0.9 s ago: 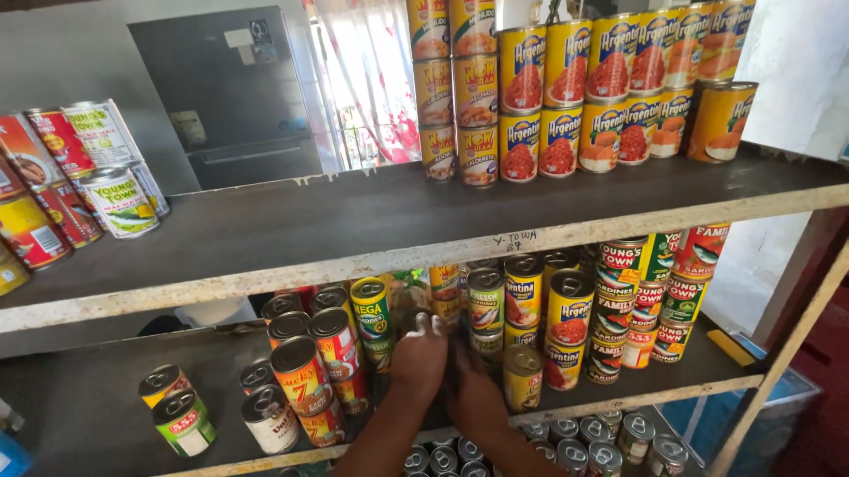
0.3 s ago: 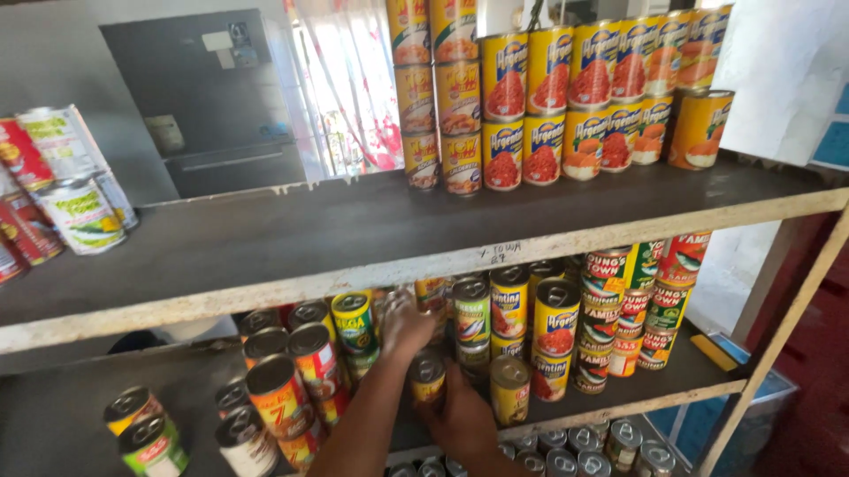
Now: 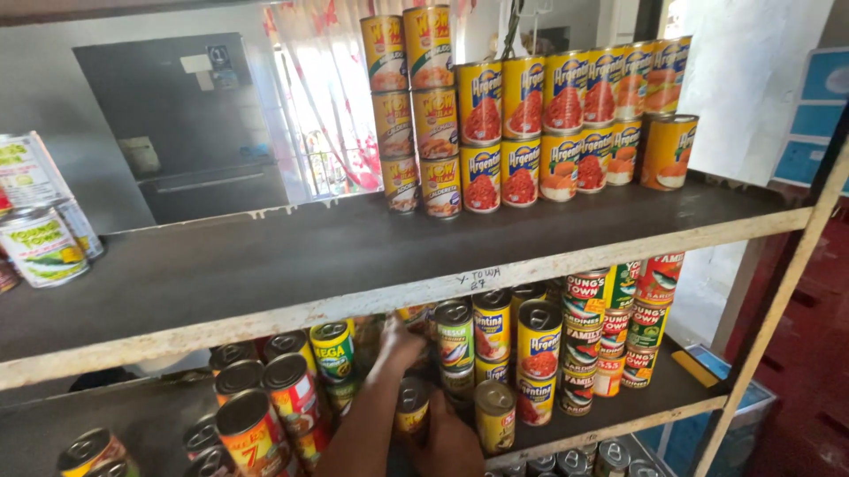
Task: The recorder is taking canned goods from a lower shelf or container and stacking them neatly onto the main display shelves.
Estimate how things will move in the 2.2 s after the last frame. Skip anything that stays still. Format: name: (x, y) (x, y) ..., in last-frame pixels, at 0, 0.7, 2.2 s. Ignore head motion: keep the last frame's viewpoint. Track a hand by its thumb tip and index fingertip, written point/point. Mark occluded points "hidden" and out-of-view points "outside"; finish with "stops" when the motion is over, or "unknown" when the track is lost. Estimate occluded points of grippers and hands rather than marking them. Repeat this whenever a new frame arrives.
small yellow can: (411, 408) (418, 439) (421, 463)
small yellow can: (413, 315) (411, 335) (398, 348)
small yellow can: (420, 357) (420, 383) (404, 422)
left hand: (425, 338)/(392, 310) (428, 372)/(407, 346) (435, 459)/(411, 423)
right hand: (399, 432)/(429, 388) (408, 464)/(428, 404) (382, 382)/(416, 326)

